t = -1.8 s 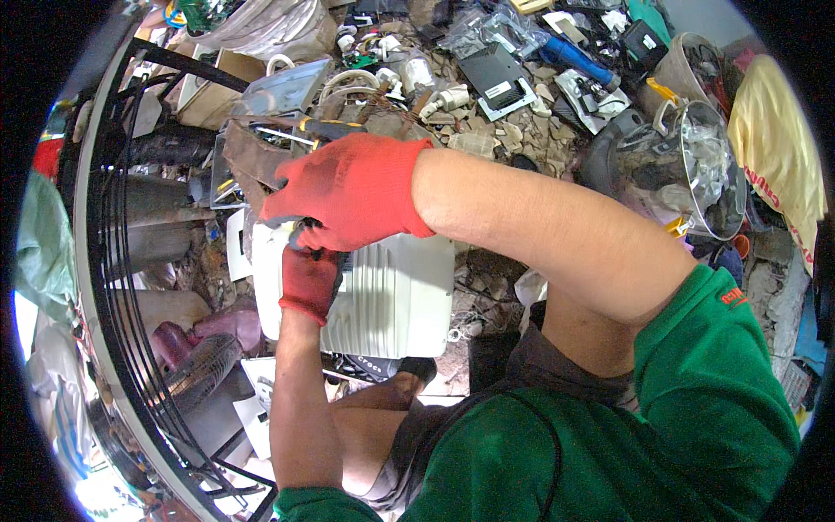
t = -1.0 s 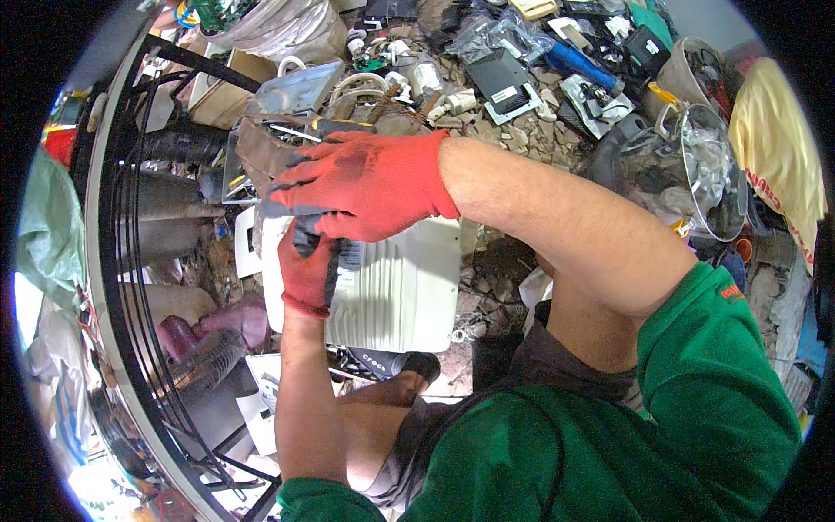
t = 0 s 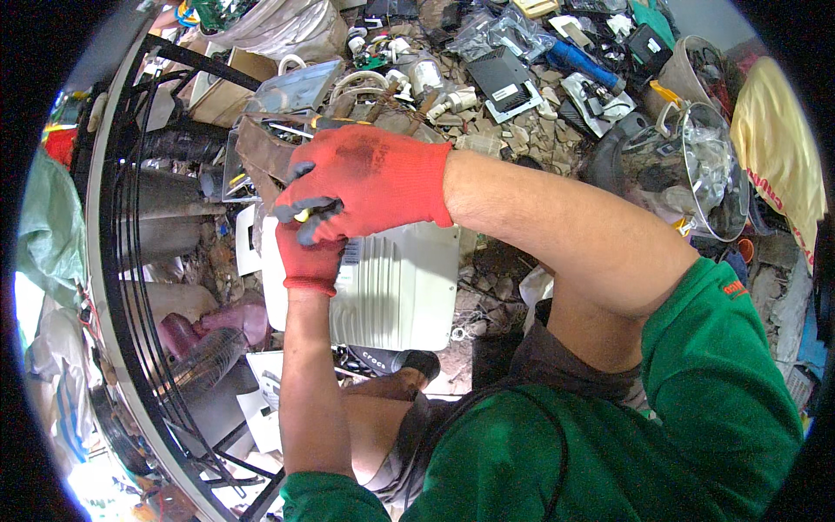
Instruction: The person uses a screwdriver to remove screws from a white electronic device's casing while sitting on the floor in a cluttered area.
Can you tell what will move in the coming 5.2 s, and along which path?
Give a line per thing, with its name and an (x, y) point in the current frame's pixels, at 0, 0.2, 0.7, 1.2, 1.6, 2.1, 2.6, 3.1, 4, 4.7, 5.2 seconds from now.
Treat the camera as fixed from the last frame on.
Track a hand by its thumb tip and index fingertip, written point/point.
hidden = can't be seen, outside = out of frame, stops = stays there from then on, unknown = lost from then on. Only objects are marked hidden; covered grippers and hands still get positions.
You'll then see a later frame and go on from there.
yellow and black screwdriver: (304, 215) (309, 209) (298, 217) (299, 213) (305, 209) (305, 210) (306, 208) (315, 199) (331, 159) (390, 212) (390, 205)
white ribbed electronic device: (367, 281) (367, 281) (367, 281) (367, 281) (367, 281) (367, 281) (367, 281) (367, 281) (360, 279) (354, 292) (347, 297)
left hand: (344, 216)/(316, 188) (345, 215)/(327, 188) (338, 216)/(311, 185) (341, 209)/(317, 186) (352, 212)/(327, 184) (336, 217)/(316, 198) (340, 225)/(322, 198) (352, 216)/(342, 199) (256, 293)/(231, 274) (290, 320)/(274, 299) (302, 300)/(299, 312)
right hand: (324, 223)/(290, 198) (328, 227)/(292, 197) (324, 221)/(285, 203) (324, 221)/(288, 201) (327, 218)/(291, 198) (324, 219)/(283, 198) (328, 223)/(276, 193) (329, 208)/(279, 178) (336, 181)/(308, 139) (381, 249)/(373, 197) (385, 234)/(358, 188)

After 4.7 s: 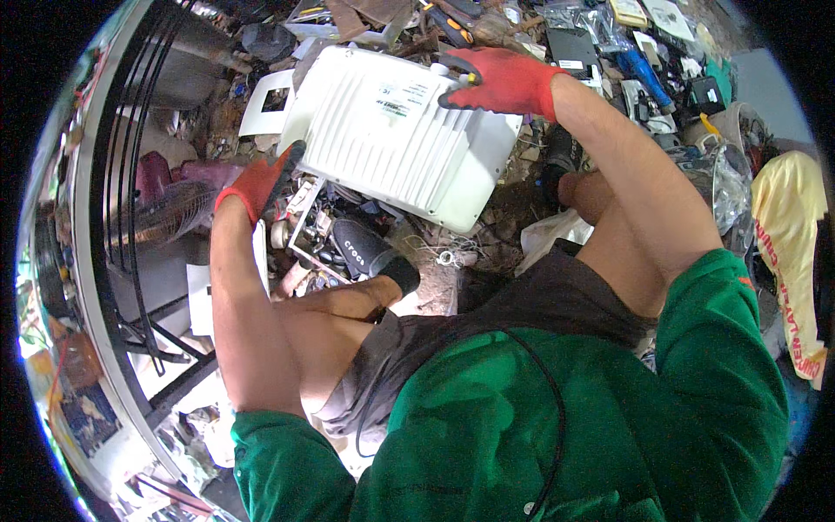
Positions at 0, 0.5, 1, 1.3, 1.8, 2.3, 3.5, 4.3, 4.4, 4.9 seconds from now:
yellow and black screwdriver: (467, 80) (465, 78) (389, 162) (374, 190) (389, 203) (386, 192) (394, 177) (354, 216) (368, 193) (381, 183)
white ribbed electronic device: (399, 136) (390, 137) (354, 181) (343, 195) (349, 186) (340, 197) (357, 175) (360, 173) stops
left hand: (288, 174)/(277, 151) (314, 151)/(300, 171) (377, 192)/(355, 182) (413, 199)/(412, 185) (413, 183)/(419, 174) (405, 187)/(411, 179) (409, 181)/(413, 187) (414, 183)/(416, 184) (412, 181)/(416, 182) (413, 180)/(405, 178)
right hand: (448, 103)/(451, 65) (449, 99)/(439, 54) (372, 133)/(354, 110) (383, 188)/(355, 159) (412, 202)/(384, 176) (396, 191)/(383, 162) (412, 182)/(393, 144) (371, 221)/(328, 189) (387, 193)/(345, 164) (401, 181)/(368, 148)

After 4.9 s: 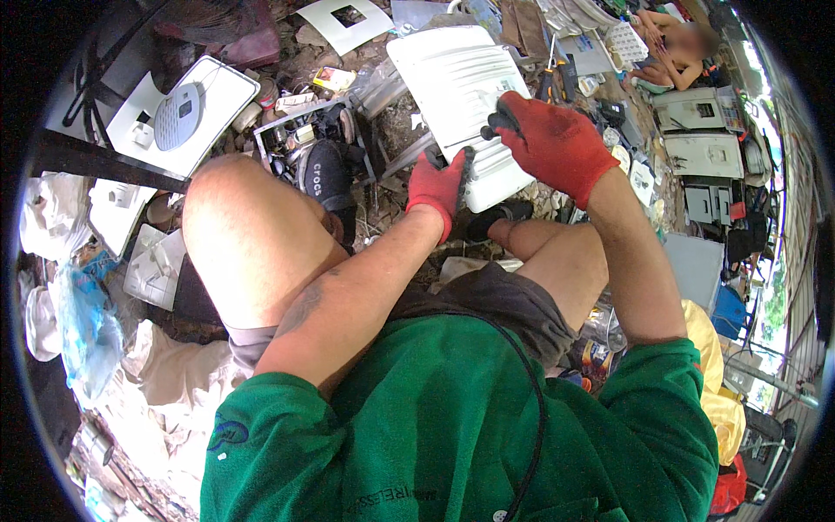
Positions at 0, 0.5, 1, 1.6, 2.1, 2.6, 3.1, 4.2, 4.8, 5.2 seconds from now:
yellow and black screwdriver: (491, 130) (482, 132) (483, 131) (481, 127) (493, 133) (493, 137) (507, 133) (575, 155) (575, 142) (486, 87)
left hand: (464, 152)/(445, 147) (459, 158)/(439, 139) (453, 152)/(439, 135) (457, 154)/(436, 132) (446, 158)/(430, 141) (447, 160)/(434, 151) (444, 155)/(433, 148) (508, 28)/(494, 18) (397, 40)/(403, 35) (432, 123)/(418, 107)
right hand: (512, 141)/(508, 106) (516, 148)/(483, 116) (488, 149)/(480, 88) (461, 144)/(474, 128) (473, 152)/(481, 123) (473, 153)/(479, 126) (480, 146)/(487, 129) (548, 149)/(562, 133) (543, 140)/(550, 124) (464, 104)/(472, 92)

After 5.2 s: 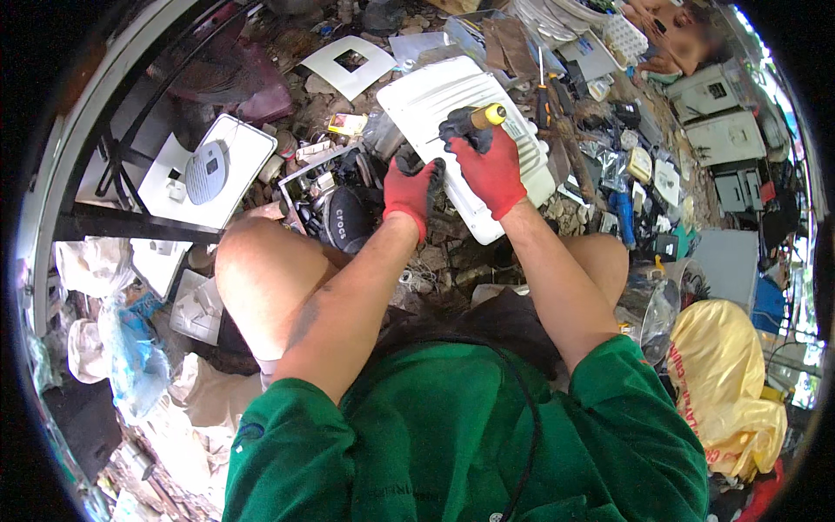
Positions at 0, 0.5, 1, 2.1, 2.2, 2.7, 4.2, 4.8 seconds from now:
yellow and black screwdriver: (472, 121) (460, 121) (447, 111) (435, 117) (437, 110) (439, 117) (448, 107) (440, 103)
left hand: (434, 162)/(420, 148) (432, 156)/(422, 148) (421, 146)/(410, 134) (431, 150)/(418, 145) (429, 151)/(416, 147) (432, 150)/(418, 144) (431, 130)/(428, 117) (440, 127)/(434, 112)
right hand: (454, 143)/(460, 128) (443, 141)/(451, 125) (437, 134)/(440, 121) (443, 117)/(429, 91) (455, 114)/(432, 89) (446, 109)/(437, 82) (475, 114)/(440, 83) (454, 118)/(440, 75)

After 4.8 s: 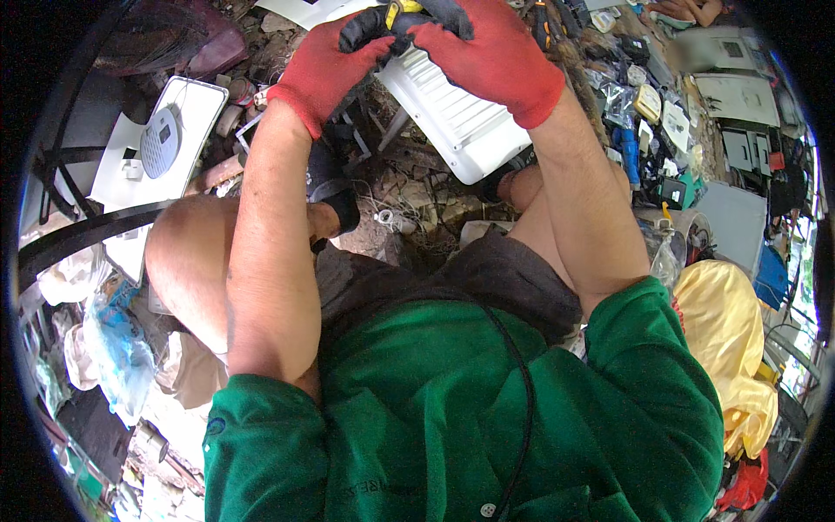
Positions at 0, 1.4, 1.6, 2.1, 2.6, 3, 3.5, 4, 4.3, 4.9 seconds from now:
yellow and black screwdriver: (398, 13) (387, 19) (400, 22) (394, 37) (399, 29) (407, 27) (417, 22) (407, 25) (416, 26) (430, 21)
left hand: (403, 45)/(395, 28) (362, 46)/(358, 31) (360, 81)/(349, 74) (398, 93)/(384, 79) (396, 89)/(385, 77) (390, 83)/(390, 73) (386, 83)/(380, 73) (374, 75)/(380, 71) (382, 72)/(370, 78) (379, 77)/(377, 75)
right hand: (416, 29)/outside (406, 33)/outside (422, 29)/outside (411, 44)/outside (417, 33)/outside (421, 32)/outside (436, 29)/outside (428, 32)/outside (431, 34)/outside (451, 32)/outside

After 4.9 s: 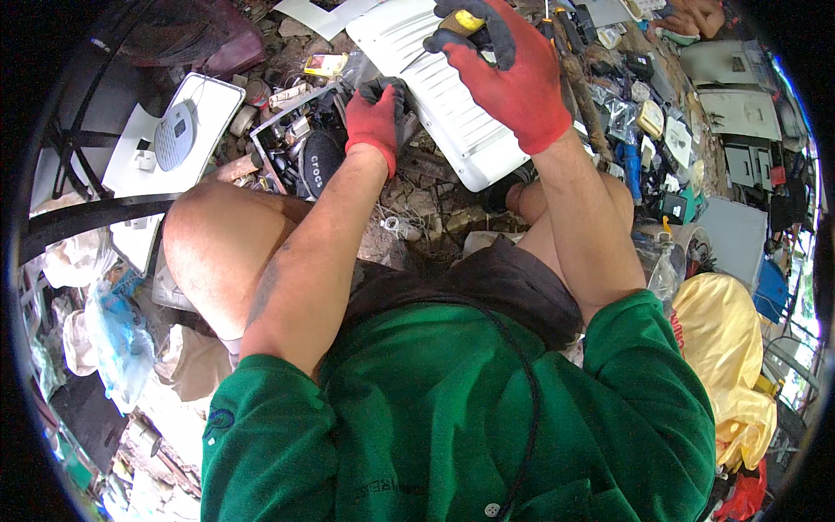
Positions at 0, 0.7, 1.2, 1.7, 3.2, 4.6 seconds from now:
yellow and black screwdriver: (444, 34) (476, 29) (616, 23) (632, 38) (392, 4) outside
white ribbed electronic device: (453, 86) (453, 86) (453, 86) (453, 86) (462, 84) (475, 84)
left hand: (392, 85)/(390, 84) (392, 81)/(374, 78) outside outside (383, 34)/(374, 37) (387, 36)/(375, 42)
right hand: (463, 45)/outside (495, 41)/outside (609, 30)/(630, 8) (625, 41)/(650, 24) (406, 15)/outside outside

